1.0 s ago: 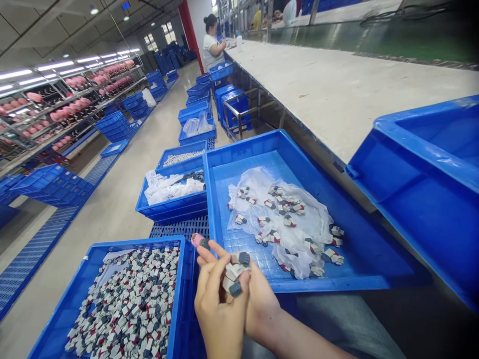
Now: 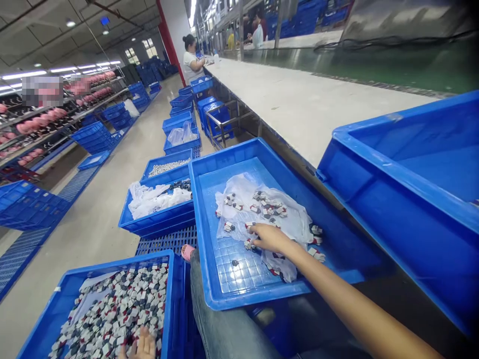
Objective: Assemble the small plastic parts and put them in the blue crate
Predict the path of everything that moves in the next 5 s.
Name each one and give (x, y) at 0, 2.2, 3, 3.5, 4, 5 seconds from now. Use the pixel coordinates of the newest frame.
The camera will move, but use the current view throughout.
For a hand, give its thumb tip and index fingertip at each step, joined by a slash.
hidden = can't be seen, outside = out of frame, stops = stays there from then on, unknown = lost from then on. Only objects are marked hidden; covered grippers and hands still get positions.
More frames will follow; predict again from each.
handful of grey-white-red plastic parts: (251, 237) (199, 272) (211, 278) (213, 277) (214, 254) (217, 270)
left hand: (129, 335)/(135, 319) (196, 261)/(197, 249) (203, 262)/(205, 255) (202, 263)/(204, 256) unknown
right hand: (252, 242)/(248, 235) (211, 238)/(203, 224) (222, 213)/(223, 207) (224, 207)/(226, 205) (218, 253)/(208, 244) (224, 254)/(209, 245)

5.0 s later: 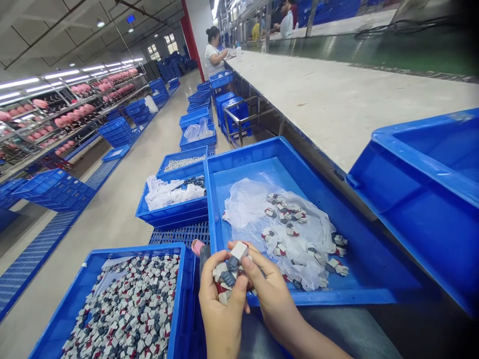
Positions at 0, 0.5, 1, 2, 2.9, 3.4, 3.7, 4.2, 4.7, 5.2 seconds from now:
handful of grey-white-red plastic parts: (231, 270) (224, 278) (213, 272) (232, 268) hidden hidden hidden hidden hidden hidden
few small grey-white plastic parts: hidden hidden hidden hidden (269, 236) (246, 234) (219, 269) (195, 270) hidden hidden
left hand: (240, 272)/(219, 252) (231, 271)/(215, 263) (215, 264)/(198, 256) (226, 262)/(223, 252) unknown
right hand: (239, 255)/(224, 244) (241, 259)/(217, 251) (234, 261)/(211, 257) (254, 246)/(236, 238) (267, 237)/(268, 232) (246, 245)/(241, 233) (228, 275)/(213, 250) (275, 249)/(272, 239) (267, 239)/(265, 229) (266, 233)/(263, 229)

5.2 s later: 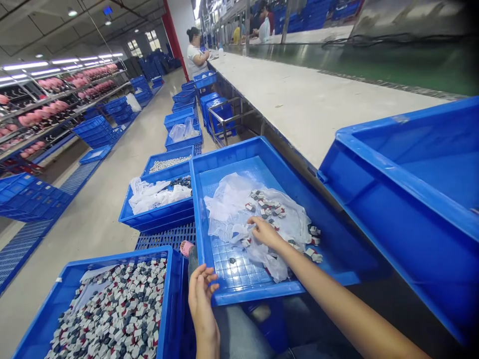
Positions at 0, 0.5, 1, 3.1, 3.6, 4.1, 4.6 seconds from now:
handful of grey-white-red plastic parts: hidden hidden hidden (266, 209) (251, 220) (211, 250) (220, 260)
left hand: (201, 272)/(203, 265) (219, 266)/(221, 264) (239, 254)/(230, 242) unknown
right hand: (250, 228)/(247, 224) (236, 248)/(239, 249) (244, 237)/(239, 250) (266, 215)/(263, 203) unknown

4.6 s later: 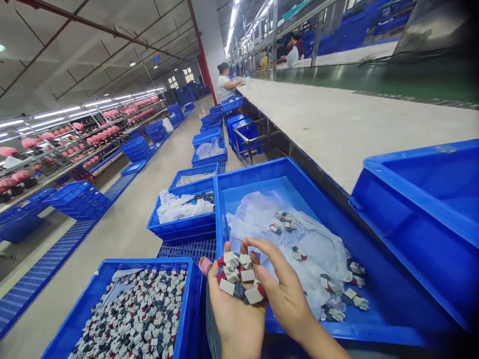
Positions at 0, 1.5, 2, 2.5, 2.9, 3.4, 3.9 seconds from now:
handful of grey-white-red plastic parts: (239, 276) (260, 292) (262, 293) (262, 294) (259, 294) (264, 292) (252, 298)
left hand: (217, 262)/(228, 248) (236, 270)/(243, 253) (234, 269)/(242, 253) (236, 277)/(240, 257) (232, 278)/(238, 260) (240, 278)/(244, 261) (233, 283)/(243, 268)
right hand: (258, 262)/(247, 242) (270, 245)/(259, 244) (277, 244)/(267, 238) (274, 244)/(275, 248) (276, 248)/(273, 245) (269, 251)/(266, 247) (237, 287)/(228, 269)

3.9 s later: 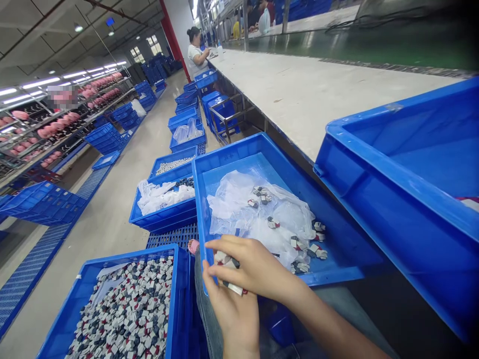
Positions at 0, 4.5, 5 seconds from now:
white translucent plastic bag: (259, 213) (257, 210) (242, 207)
right hand: (212, 265)/(204, 249) (275, 176)/(266, 182) (278, 184)/(266, 184)

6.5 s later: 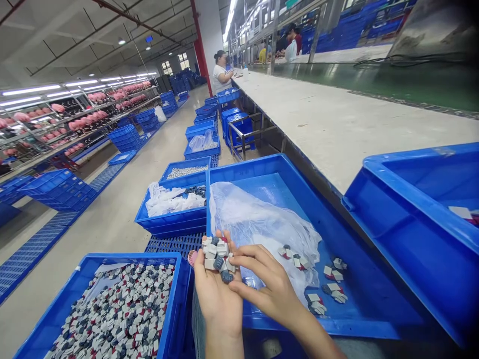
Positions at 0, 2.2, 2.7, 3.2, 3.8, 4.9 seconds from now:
handful of grey-white-red plastic parts: hidden (228, 290) (231, 304) (236, 307) (234, 284) (231, 285)
right hand: (233, 280)/(230, 262) (235, 313)/(224, 268) (227, 322)/(224, 299) (221, 307)/(220, 300) (233, 253)/(217, 265) (245, 257)/(223, 268)

